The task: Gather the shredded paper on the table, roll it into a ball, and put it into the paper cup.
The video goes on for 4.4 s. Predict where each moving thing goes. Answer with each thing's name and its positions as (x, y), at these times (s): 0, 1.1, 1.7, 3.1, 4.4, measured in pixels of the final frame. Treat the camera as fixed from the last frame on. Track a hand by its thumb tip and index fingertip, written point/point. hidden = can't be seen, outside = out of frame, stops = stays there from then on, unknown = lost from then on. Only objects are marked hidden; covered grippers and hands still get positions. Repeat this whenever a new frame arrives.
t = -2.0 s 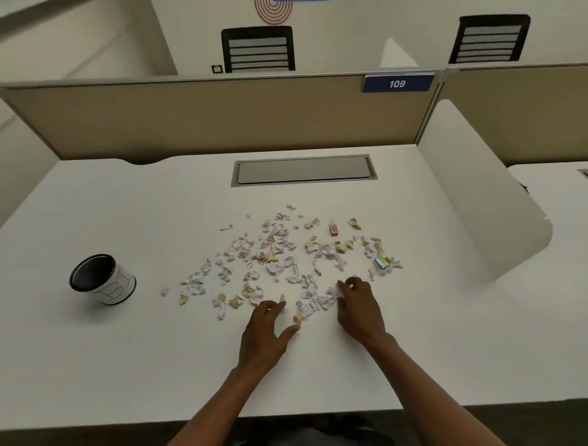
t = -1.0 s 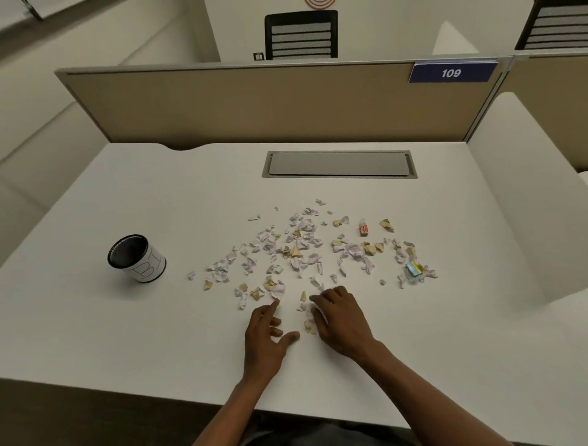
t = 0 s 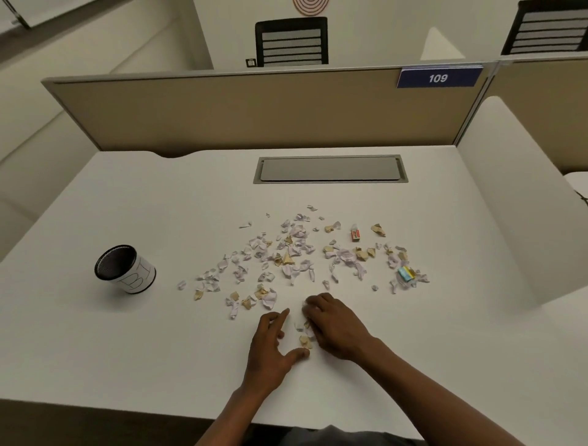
bunch of white paper scraps: (306, 331) (324, 335) (326, 328) (230, 295) hidden
left hand: (311, 350)/(289, 307) (324, 359)/(304, 304) (328, 348)/(313, 301) (229, 298)/(226, 286) (103, 266)/(103, 252)
right hand: (310, 318)/(303, 306) (325, 357)/(331, 305) (324, 353)/(332, 296) (230, 296)/(226, 289) (112, 255)/(105, 248)

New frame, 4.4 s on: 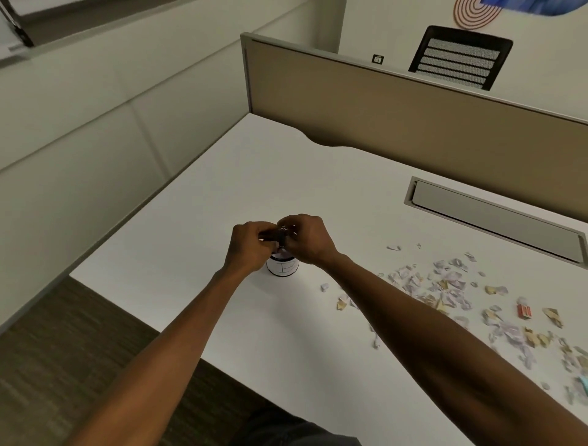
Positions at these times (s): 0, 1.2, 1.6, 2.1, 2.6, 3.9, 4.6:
paper scraps with blue-yellow wrapper: (583, 386) (583, 386) (587, 390) (558, 389) (530, 399) (487, 379) (517, 393)
left hand: (276, 244)/(279, 230) (421, 407)/(424, 370) (420, 409)/(422, 375) (453, 396)/(437, 379) (538, 379)/(528, 344) (487, 402)/(480, 370) (520, 401)/(516, 373)
right hand: (289, 238)/(281, 227) (529, 403)/(527, 394) outside outside/(587, 393) (565, 428)/(553, 387) (525, 399)/(502, 375) (569, 420)/(557, 390)

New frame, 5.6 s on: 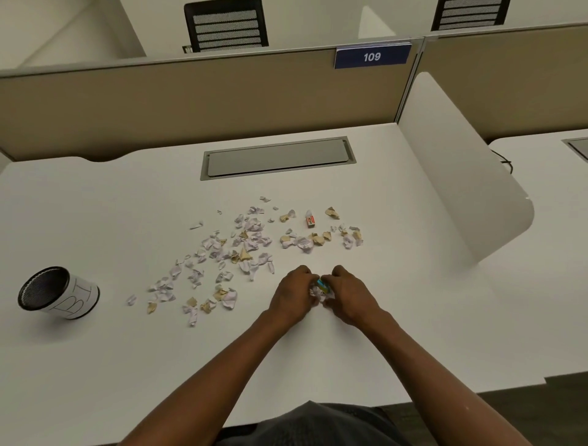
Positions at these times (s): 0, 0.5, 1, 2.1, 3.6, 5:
paper scraps with blue-yellow wrapper: (321, 290) (316, 286) (300, 281) (15, 277) (27, 299) hidden
left hand: (321, 296)/(318, 286) (322, 294)/(316, 286) (302, 283)/(299, 276) (13, 280)/(10, 277) (145, 304)/(145, 291) (256, 342)/(255, 318)
right hand: (321, 301)/(322, 286) (324, 290)/(322, 295) (301, 284)/(299, 284) (13, 286)/(24, 281) (158, 290)/(161, 285) (335, 258)/(333, 242)

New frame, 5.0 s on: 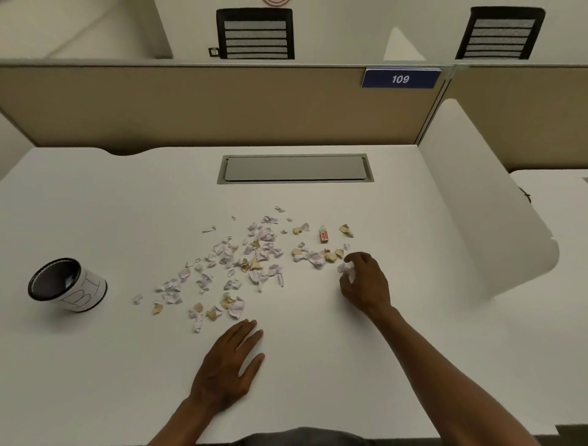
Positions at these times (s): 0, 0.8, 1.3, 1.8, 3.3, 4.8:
bunch of white and tan paper scraps: (332, 258) (317, 266) (343, 276) (339, 279) (338, 285) (181, 254)
left hand: (259, 357)/(260, 331) (297, 301)/(295, 281) (316, 268)/(304, 242) (335, 284)/(331, 258) (338, 292)/(336, 281) (166, 266)/(165, 254)
right hand: (347, 278)/(346, 262) (317, 279)/(312, 260) (363, 272)/(366, 258) (356, 281)/(354, 261) (333, 295)/(343, 285) (166, 261)/(171, 253)

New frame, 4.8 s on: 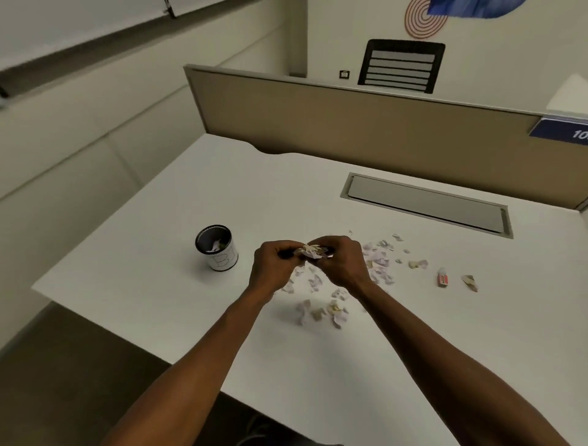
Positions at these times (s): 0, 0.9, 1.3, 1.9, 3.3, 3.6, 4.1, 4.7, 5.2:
bunch of white and tan paper scraps: (312, 252) (219, 231) (214, 243) stops
paper scraps with red-white wrapper: (443, 278) (443, 278) (443, 278) (443, 278) (443, 278) (438, 277) (433, 293) (452, 303) (443, 303)
left hand: (303, 259)/(306, 249) (200, 236)/(209, 228) (197, 236)/(204, 225) (285, 292)/(290, 278) (398, 341)/(397, 320) (407, 310)/(406, 292) (420, 272)/(419, 252) (438, 307)/(443, 294) (412, 317)/(415, 294)
right hand: (305, 255)/(309, 249) (220, 235)/(221, 222) (216, 236)/(220, 225) (302, 271)/(305, 267) (461, 285)/(469, 262) (453, 282)/(448, 261) (443, 298)/(432, 286) (474, 292)/(463, 279) (415, 271)/(403, 250)

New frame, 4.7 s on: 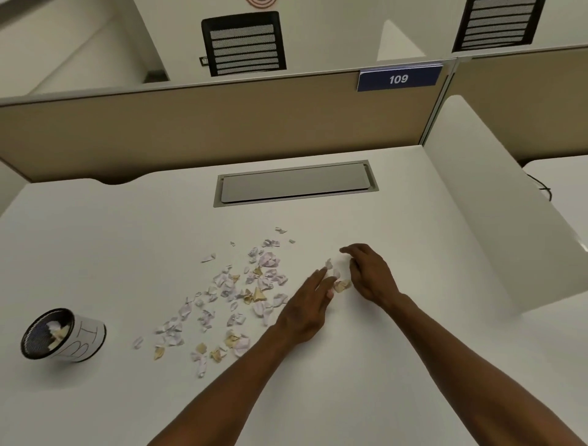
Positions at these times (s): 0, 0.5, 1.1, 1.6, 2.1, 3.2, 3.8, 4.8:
paper scraps with red-white wrapper: (339, 281) (330, 287) (328, 284) (321, 289) (308, 307) (316, 312) (316, 314) (247, 317)
left hand: (328, 292)/(331, 275) (307, 314)/(304, 289) (290, 331)/(284, 309) (312, 322)/(310, 300) (295, 331)/(288, 309) (312, 330)/(293, 293) (313, 319)/(311, 315) (254, 318)/(250, 306)
right hand: (355, 261)/(344, 251) (303, 260)/(288, 243) (343, 277)/(342, 258) (331, 286)/(325, 265) (317, 302)/(308, 281) (321, 321)/(324, 283) (315, 317)/(316, 307) (254, 317)/(261, 320)

